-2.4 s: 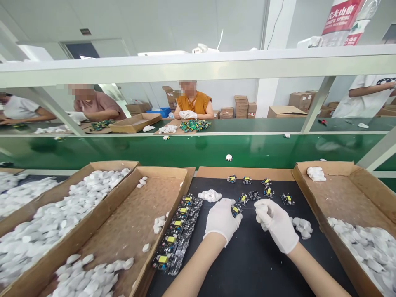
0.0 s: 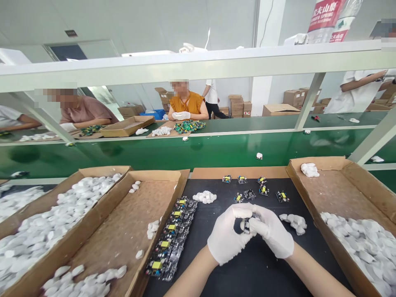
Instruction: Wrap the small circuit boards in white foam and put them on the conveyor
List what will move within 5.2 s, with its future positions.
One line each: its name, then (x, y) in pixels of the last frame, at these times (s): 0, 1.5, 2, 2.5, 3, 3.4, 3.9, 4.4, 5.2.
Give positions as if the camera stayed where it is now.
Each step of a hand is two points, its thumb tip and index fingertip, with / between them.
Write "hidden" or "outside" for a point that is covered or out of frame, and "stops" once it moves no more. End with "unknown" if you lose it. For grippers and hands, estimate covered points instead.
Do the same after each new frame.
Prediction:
white foam piece: (253, 223) (252, 221) (250, 219) (249, 219) (248, 223) (247, 225) (246, 227) (249, 226) (250, 227)
left hand: (253, 229)/(251, 215) (255, 232)/(251, 212) (254, 230)/(253, 211) (254, 231)/(252, 207) (254, 238)/(250, 213) (255, 237)/(251, 212) (256, 245)/(248, 216) (258, 237)/(251, 217) (257, 237)/(251, 217)
right hand: (247, 224)/(235, 210) (245, 222)/(242, 222) (246, 222)/(238, 217) (242, 223)/(237, 213) (245, 223)/(240, 218) (250, 223)/(244, 229) (251, 219)/(241, 231) (245, 222)/(245, 230) (243, 224)/(241, 230)

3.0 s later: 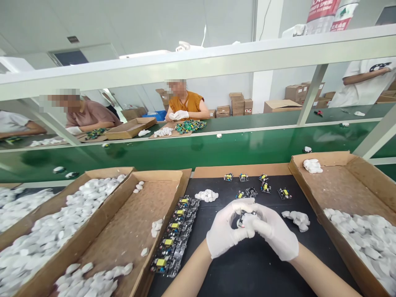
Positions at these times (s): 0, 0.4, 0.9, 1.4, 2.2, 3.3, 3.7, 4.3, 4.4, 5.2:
white foam piece: (249, 220) (248, 223) (247, 225) (250, 224) (250, 225) (248, 226) (249, 222) (251, 227) (245, 225) (242, 226)
left hand: (255, 235)/(251, 211) (256, 235)/(252, 209) (257, 242)/(249, 214) (259, 234)/(252, 214) (258, 235)/(252, 214) (259, 233)/(251, 213) (254, 229)/(253, 214) (256, 231)/(255, 220) (260, 238)/(254, 215) (249, 228)/(251, 217)
right hand: (246, 221)/(240, 215) (250, 220)/(245, 226) (252, 216)/(242, 229) (245, 219)/(246, 227) (243, 221)/(242, 227) (246, 214)/(235, 223) (242, 222)/(242, 225) (242, 229)/(243, 232) (246, 223)/(241, 233) (247, 219)/(233, 231)

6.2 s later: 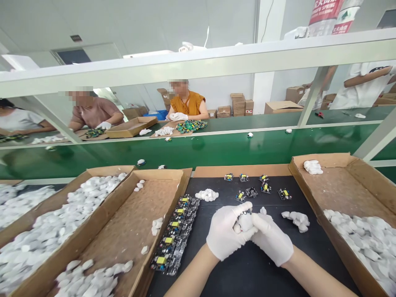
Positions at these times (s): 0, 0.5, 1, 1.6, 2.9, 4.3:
small circuit board with yellow transformer: (243, 221) (245, 223) (243, 222) (242, 222) (245, 221) (241, 211)
white foam piece: (246, 222) (248, 224) (246, 221) (246, 222) (248, 221) (242, 208)
left hand: (255, 225)/(250, 206) (255, 224)/(251, 206) (251, 221)/(251, 207) (256, 233)/(253, 211) (255, 231)/(256, 210) (235, 207)/(248, 214)

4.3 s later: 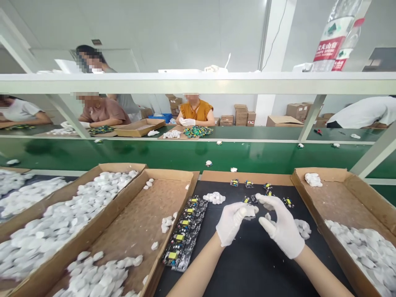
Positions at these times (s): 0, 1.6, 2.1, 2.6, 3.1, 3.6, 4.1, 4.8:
small circuit board with yellow transformer: (249, 214) (267, 171) (267, 171) (267, 171) (267, 171) (267, 171) hidden hidden
white foam piece: (251, 210) (267, 170) (267, 170) (267, 170) (267, 170) hidden hidden hidden
white foam piece: hidden hidden hidden (215, 197) (219, 193) (258, 215) (272, 206) (263, 204)
left hand: (249, 206)/(257, 215) (220, 199)/(219, 196) (215, 200)/(221, 196) (218, 192)/(218, 195) (220, 187)/(219, 187) (254, 217)/(261, 207) (249, 216)/(255, 203) (246, 212)/(243, 199)
right hand: (258, 214)/(255, 200) (269, 222)/(257, 214) (271, 210)/(271, 215) (262, 224)/(265, 230) (258, 219)/(248, 212) (257, 211)/(256, 219) (272, 201)/(269, 205) (268, 205)/(260, 193)

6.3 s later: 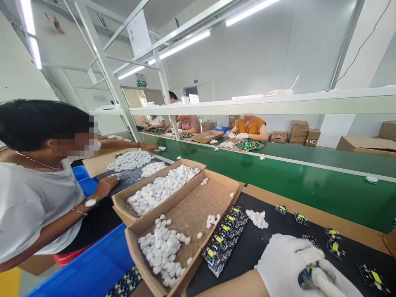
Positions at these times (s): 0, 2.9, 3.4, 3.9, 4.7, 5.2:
small circuit board with yellow transformer: (308, 276) (302, 274) (304, 273) (298, 266) (304, 279) (309, 285)
white foam piece: hidden (305, 275) (306, 273) (302, 268) (314, 282) (315, 288)
left hand: (335, 296)/(326, 274) outside/(326, 278) outside/(326, 267) (320, 289)/(315, 253) outside/(326, 273) (317, 285)/(327, 274)

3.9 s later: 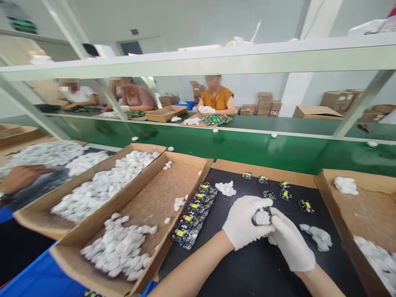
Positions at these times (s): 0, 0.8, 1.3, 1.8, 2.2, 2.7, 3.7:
small circuit board with yellow transformer: (260, 217) (264, 225) (267, 228) (268, 230) (267, 229) (266, 228) (264, 224)
white foam piece: (262, 218) (270, 225) (271, 229) (272, 230) (271, 230) (270, 228) (266, 226)
left hand: (275, 228)/(272, 203) (276, 234)/(279, 216) (272, 226)/(279, 217) (275, 228)/(281, 220) (274, 229)/(280, 217) (271, 227)/(278, 219) (276, 231)/(278, 211)
right hand: (270, 214)/(261, 217) (265, 221)/(264, 225) (262, 226)/(264, 228) (264, 222)/(259, 221) (260, 226)/(261, 225) (261, 226)/(265, 233) (273, 217)/(276, 234)

